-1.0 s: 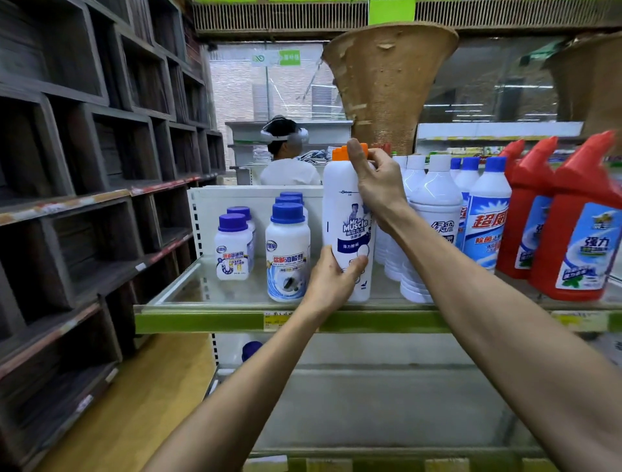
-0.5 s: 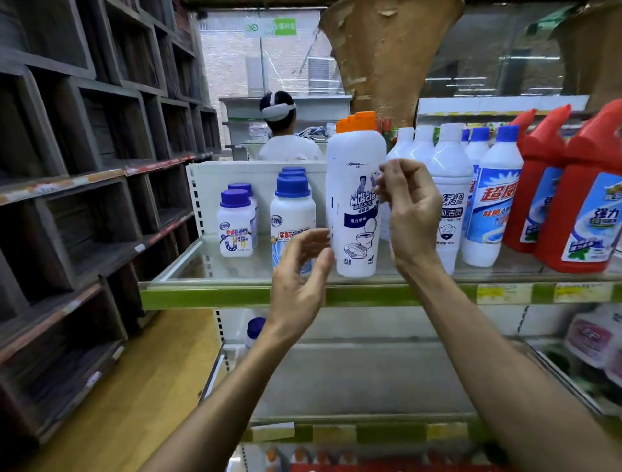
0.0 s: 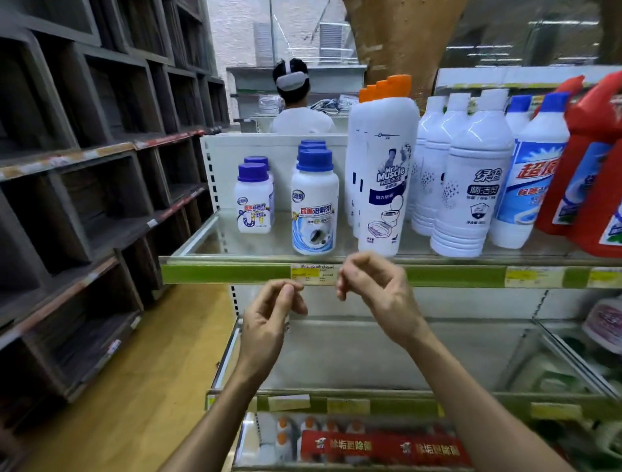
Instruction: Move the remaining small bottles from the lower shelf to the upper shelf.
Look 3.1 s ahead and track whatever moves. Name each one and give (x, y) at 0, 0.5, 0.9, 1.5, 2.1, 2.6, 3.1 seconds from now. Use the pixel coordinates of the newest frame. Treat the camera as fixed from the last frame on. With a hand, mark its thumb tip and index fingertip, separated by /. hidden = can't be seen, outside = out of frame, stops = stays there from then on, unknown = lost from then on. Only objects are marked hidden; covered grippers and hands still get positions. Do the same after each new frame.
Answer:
small white bottle with purple cap: (272, 312) (272, 312) (274, 319) (272, 335) (252, 262) (234, 202) (242, 204)
left hand: (288, 288)/(301, 288) (245, 338)/(255, 333) (242, 352)/(249, 346) (276, 363)/(267, 345) (238, 288)/(252, 279) (217, 215)/(230, 213) (242, 214)/(245, 204)
right hand: (344, 266)/(342, 272) (283, 325)/(287, 310) (264, 314)/(274, 288) (270, 331)/(276, 311) (241, 230)/(245, 209) (220, 154)/(222, 137) (226, 179)/(230, 159)

